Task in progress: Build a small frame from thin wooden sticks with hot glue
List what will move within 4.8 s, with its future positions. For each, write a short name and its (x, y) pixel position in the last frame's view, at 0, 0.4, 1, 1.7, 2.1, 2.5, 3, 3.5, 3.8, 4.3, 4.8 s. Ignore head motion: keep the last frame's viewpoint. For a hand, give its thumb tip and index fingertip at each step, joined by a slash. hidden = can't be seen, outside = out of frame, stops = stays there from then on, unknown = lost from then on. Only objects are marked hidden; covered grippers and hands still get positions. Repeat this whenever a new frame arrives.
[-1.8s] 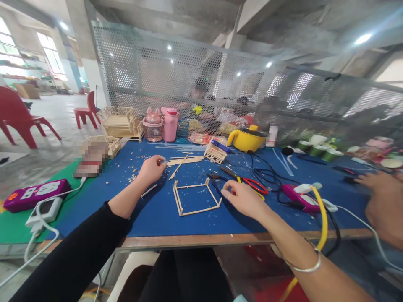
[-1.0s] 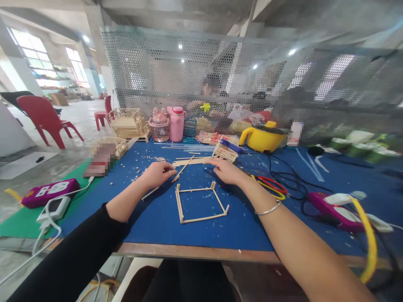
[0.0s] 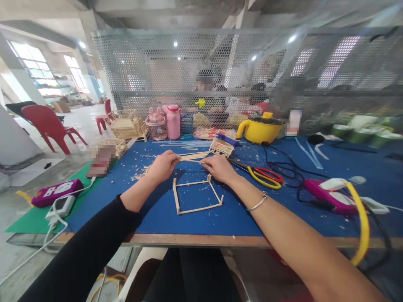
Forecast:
small wooden stick frame: (197, 195) (197, 195) (192, 189) stops
long thin wooden stick: (191, 160) (194, 148) (217, 127) (208, 189) (202, 199) (200, 197) (199, 197) (199, 196) (199, 197) stops
left hand: (180, 160)/(182, 162) (166, 176)/(159, 169) (169, 196)/(167, 200) (169, 195)/(167, 191) (168, 195)/(168, 190) (168, 195)/(169, 192) stops
right hand: (203, 165)/(201, 165) (210, 160)/(210, 162) (229, 145)/(224, 149) (235, 204)/(231, 203) (228, 208)/(224, 206) (224, 206)/(219, 203) (222, 205)/(217, 202) (223, 204)/(220, 203) (222, 205)/(219, 204) (223, 206)/(220, 205) (223, 209)/(221, 206)

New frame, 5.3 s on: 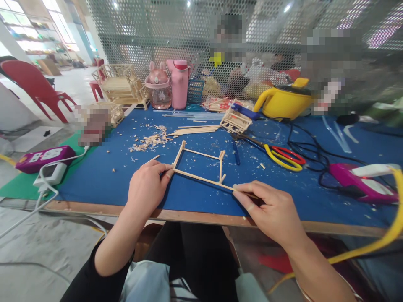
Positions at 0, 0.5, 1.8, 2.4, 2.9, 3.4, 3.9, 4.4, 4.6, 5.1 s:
long thin wooden stick: (207, 181) (262, 148) (210, 186) (201, 191) (214, 179) (213, 182) (212, 179) (207, 176) (201, 177) (199, 175)
left hand: (172, 169)/(173, 169) (162, 166)/(164, 159) (183, 182)/(193, 180) (163, 169)/(163, 155) (180, 173)/(178, 171) (180, 173)/(179, 175) (179, 177)/(175, 177) (173, 175)/(172, 173) stops
right hand: (237, 192)/(233, 191) (267, 182)/(260, 184) (238, 201)/(230, 187) (225, 192)/(219, 195) (233, 176)/(229, 181) (233, 179)/(229, 182) (236, 182)/(229, 181) (233, 181)/(224, 177) (225, 180)/(219, 179) (222, 179)/(218, 178)

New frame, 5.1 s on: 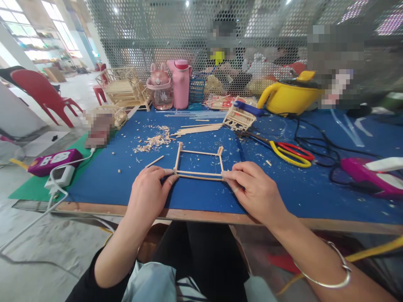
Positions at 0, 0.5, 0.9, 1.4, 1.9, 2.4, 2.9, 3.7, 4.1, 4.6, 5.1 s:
long thin wooden stick: (204, 174) (204, 174) (204, 174) (205, 174) (205, 174) (205, 174) (204, 173) (194, 196) (193, 183) (216, 181) (241, 106)
dark blue-handled cutting pliers: (241, 146) (241, 146) (241, 146) (241, 146) (241, 146) (241, 146) (241, 146) (241, 146) (241, 146) (241, 146) (253, 137)
left hand: (175, 174)/(175, 173) (171, 178)/(162, 159) (174, 173)/(168, 151) (177, 171)/(175, 169) (176, 171)/(175, 171) (176, 171)/(175, 171) (176, 170)/(174, 170) (167, 172)/(167, 173) (137, 157)/(127, 151) (213, 185)/(212, 191) (228, 119)/(222, 134)
right hand: (227, 177)/(223, 177) (226, 179)/(220, 178) (226, 179)/(221, 177) (226, 179)/(221, 179) (232, 177)/(227, 174) (228, 175)/(229, 176) (229, 175)/(226, 179) (226, 196)/(226, 202) (221, 187)/(220, 192) (226, 182)/(219, 183) (256, 134)/(261, 129)

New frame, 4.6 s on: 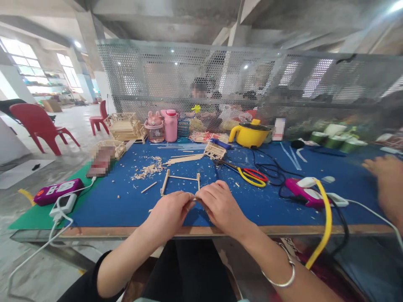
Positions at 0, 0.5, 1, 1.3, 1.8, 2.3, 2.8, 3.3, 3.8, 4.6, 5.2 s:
long thin wooden stick: (195, 199) (206, 149) (197, 147) (209, 165) (203, 156) (199, 156) (201, 157) (201, 161) (204, 165) (178, 152) (200, 168)
dark blue-handled cutting pliers: (217, 170) (224, 165) (223, 152) (223, 149) (232, 150) (215, 168) (214, 170) (214, 171) (212, 174) (229, 171) (221, 183)
left hand: (193, 202)/(193, 207) (199, 157)/(197, 166) (197, 156)/(196, 160) (207, 168)/(205, 174) (201, 160)/(202, 164) (200, 158)/(202, 165) (200, 161)/(200, 170) (202, 164)/(200, 174) (207, 170)/(201, 183) (185, 148)/(187, 158) (206, 168)/(210, 163)
right hand: (201, 198)/(197, 200) (221, 164)/(225, 160) (236, 159)/(241, 168) (239, 170)/(235, 171) (228, 169)/(213, 139) (221, 181)/(207, 164) (220, 182)/(205, 164) (219, 180)/(206, 168) (220, 180)/(213, 165) (233, 184)/(224, 178) (217, 155)/(211, 161)

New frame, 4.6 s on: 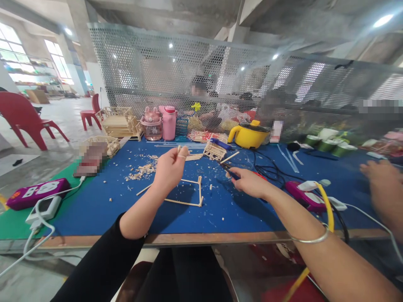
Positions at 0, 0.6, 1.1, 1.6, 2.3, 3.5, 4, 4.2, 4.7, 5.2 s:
small wooden stick frame: (185, 192) (185, 192) (185, 192) (185, 192) (185, 192) (179, 193) (182, 192) (183, 192) (183, 192) (190, 180)
long thin wooden stick: (179, 151) (203, 170) (206, 170) (210, 166) (202, 186) (179, 198) (182, 199) (181, 198) (182, 199) (185, 184)
dark blue-handled cutting pliers: (231, 173) (223, 184) stops
short wooden stick piece: (230, 157) hidden hidden hidden (204, 173) stops
left hand: (188, 147)/(189, 159) (211, 170)/(214, 164) (213, 170)/(207, 177) (210, 167)/(214, 177) (137, 163)/(129, 148) (163, 197)/(159, 179) (163, 197)/(158, 180) (163, 198)/(158, 180) (163, 199)/(160, 181) (167, 183)/(161, 174)
right hand: (235, 186)/(225, 180) (222, 156)/(214, 162) (212, 160)/(217, 173) (234, 170)/(226, 174) (221, 192)/(216, 193) (196, 201)/(194, 204) (201, 200)/(199, 199) (200, 200)/(199, 202) (200, 203)/(199, 194) (206, 193)/(209, 191)

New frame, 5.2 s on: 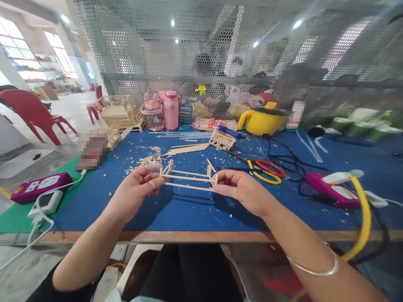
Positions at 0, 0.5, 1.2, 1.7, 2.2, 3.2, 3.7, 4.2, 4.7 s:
small wooden stick frame: (188, 177) (187, 141) (189, 141) (191, 148) (192, 178) (179, 184) (186, 185) stops
long thin wooden stick: (188, 178) (190, 149) (188, 155) (191, 158) (188, 183) (180, 182) (184, 182) stops
left hand: (166, 178)/(161, 167) (173, 151)/(171, 148) (166, 153)/(164, 149) (170, 154)/(171, 152) (159, 183)/(161, 181) (161, 188)/(160, 181) stops
right hand: (212, 188)/(215, 185) (211, 153)/(214, 154) (210, 160)/(213, 162) (212, 160)/(210, 157) (219, 163)/(214, 155) (207, 187)/(200, 176) (207, 175)/(204, 158) (208, 180)/(204, 157) (208, 180)/(203, 158)

